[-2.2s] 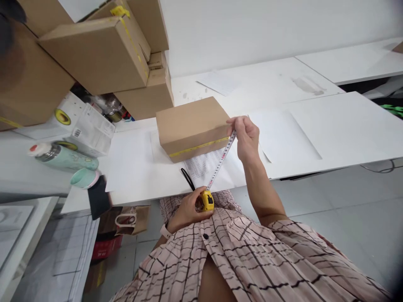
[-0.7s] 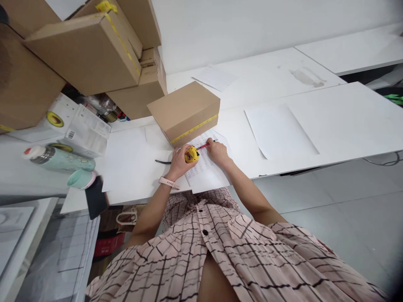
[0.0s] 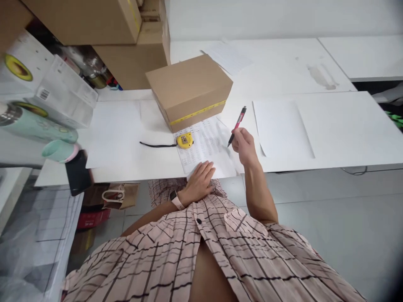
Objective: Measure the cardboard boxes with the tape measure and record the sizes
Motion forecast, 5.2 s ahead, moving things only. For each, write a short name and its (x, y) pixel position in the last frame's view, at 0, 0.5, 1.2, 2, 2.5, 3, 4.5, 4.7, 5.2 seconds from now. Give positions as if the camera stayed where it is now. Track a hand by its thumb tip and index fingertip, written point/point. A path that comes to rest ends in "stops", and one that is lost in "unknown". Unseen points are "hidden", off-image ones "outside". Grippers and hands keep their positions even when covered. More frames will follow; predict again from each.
red and black pen: (237, 127) (227, 149) (229, 153) stops
right hand: (234, 127)/(234, 135) (216, 146)/(216, 149) (216, 152)/(221, 156) stops

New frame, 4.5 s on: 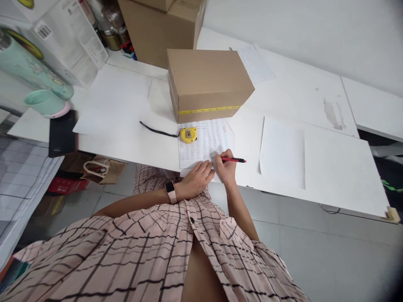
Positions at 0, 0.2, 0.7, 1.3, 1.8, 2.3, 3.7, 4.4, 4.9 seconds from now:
yellow tape measure: (188, 134) (188, 134) (188, 134) (188, 134) (188, 134) (188, 134) (172, 97) (156, 65) (150, 70)
red and black pen: (230, 159) (230, 160) (230, 159) (230, 159) (231, 159) (225, 155) (213, 155) stops
right hand: (217, 155)/(222, 160) (217, 155)/(222, 161) (217, 155)/(222, 161) (217, 155)/(222, 160) (217, 155)/(222, 160) (228, 153)/(224, 145) (262, 92)/(263, 97) (248, 74)/(250, 82) (249, 86)/(250, 100)

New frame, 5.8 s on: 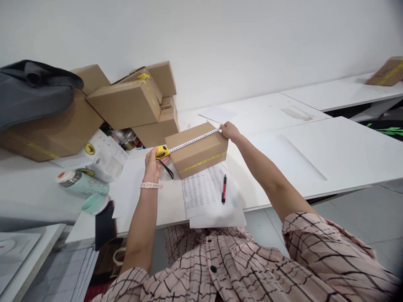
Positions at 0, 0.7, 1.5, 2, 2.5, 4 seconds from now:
small cardboard box with yellow tape: (197, 150) (197, 150) (197, 150) (197, 150) (197, 150) (189, 146)
yellow tape measure: (162, 152) (157, 153) (169, 160) (208, 160) (210, 157) (194, 171)
left hand: (157, 147)/(159, 148) (153, 145)/(156, 148) (171, 160)/(169, 154) (209, 154)/(206, 156) (211, 150)/(209, 153) (199, 173)/(193, 163)
right hand: (220, 126)/(221, 129) (216, 129)/(217, 133) (218, 118)/(218, 124) (187, 125)/(190, 127) (187, 128)/(190, 131) (200, 120)/(200, 128)

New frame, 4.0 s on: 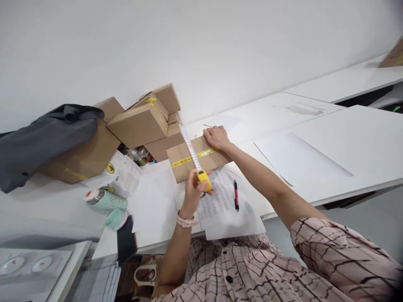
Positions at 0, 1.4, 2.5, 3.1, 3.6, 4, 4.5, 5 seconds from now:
small cardboard box with yellow tape: (197, 156) (203, 172) (202, 156) stops
yellow tape measure: (204, 180) (186, 216) (223, 209) (211, 188) stops
red and black pen: (236, 195) (236, 195) hidden (238, 189) (251, 184) (260, 176) (243, 196) (251, 195)
left hand: (209, 181)/(203, 172) (191, 217)/(180, 205) (229, 223)/(224, 200) (215, 197)/(212, 181) (226, 209)/(211, 185) stops
right hand: (205, 131)/(206, 138) (215, 162)/(215, 163) (230, 199)/(231, 197) (242, 200)/(237, 199) (249, 187)/(259, 192) (267, 177)/(259, 180) (235, 194)/(239, 196) (234, 197)/(239, 198)

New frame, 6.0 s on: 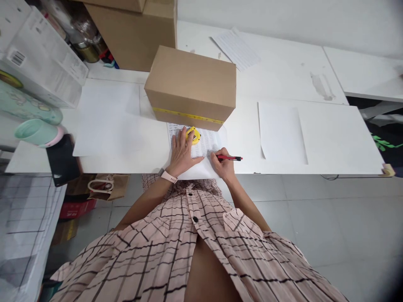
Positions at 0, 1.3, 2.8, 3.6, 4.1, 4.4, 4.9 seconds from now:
yellow tape measure: (194, 136) (194, 136) (194, 136) (199, 142) (198, 148) (139, 66) (135, 55)
red and black pen: (227, 157) (229, 157) (230, 157) (231, 153) (256, 163) stops
left hand: (201, 157)/(193, 131) (201, 158)/(193, 131) (201, 157)/(194, 131) (203, 149)/(199, 130) (198, 154)/(198, 134) (132, 57)/(138, 56) (127, 38)/(138, 49)
right hand: (211, 153)/(217, 159) (213, 153)/(219, 159) (214, 152)/(219, 159) (236, 142)/(230, 137) (215, 136)/(209, 138) (259, 83)/(262, 84) (232, 75)/(234, 77)

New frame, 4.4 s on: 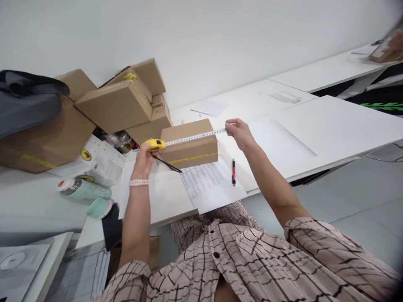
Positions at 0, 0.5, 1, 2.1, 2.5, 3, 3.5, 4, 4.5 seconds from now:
yellow tape measure: (156, 145) (153, 140) (152, 143) (195, 169) (159, 165) (158, 156) (210, 174) (215, 176) (182, 182)
left hand: (152, 143)/(154, 141) (148, 135)/(154, 137) (149, 140)/(150, 141) (194, 163)/(197, 163) (161, 163)/(156, 162) (163, 153)/(155, 150) (218, 175)/(208, 167) (224, 179)/(211, 170) (191, 184)/(172, 173)
right hand: (224, 124)/(227, 123) (209, 125)/(211, 125) (216, 114)/(217, 121) (184, 116)/(188, 123) (218, 123)/(212, 123) (202, 109)/(206, 119) (193, 103)/(198, 116) (189, 111)/(199, 117) (192, 109)/(199, 117)

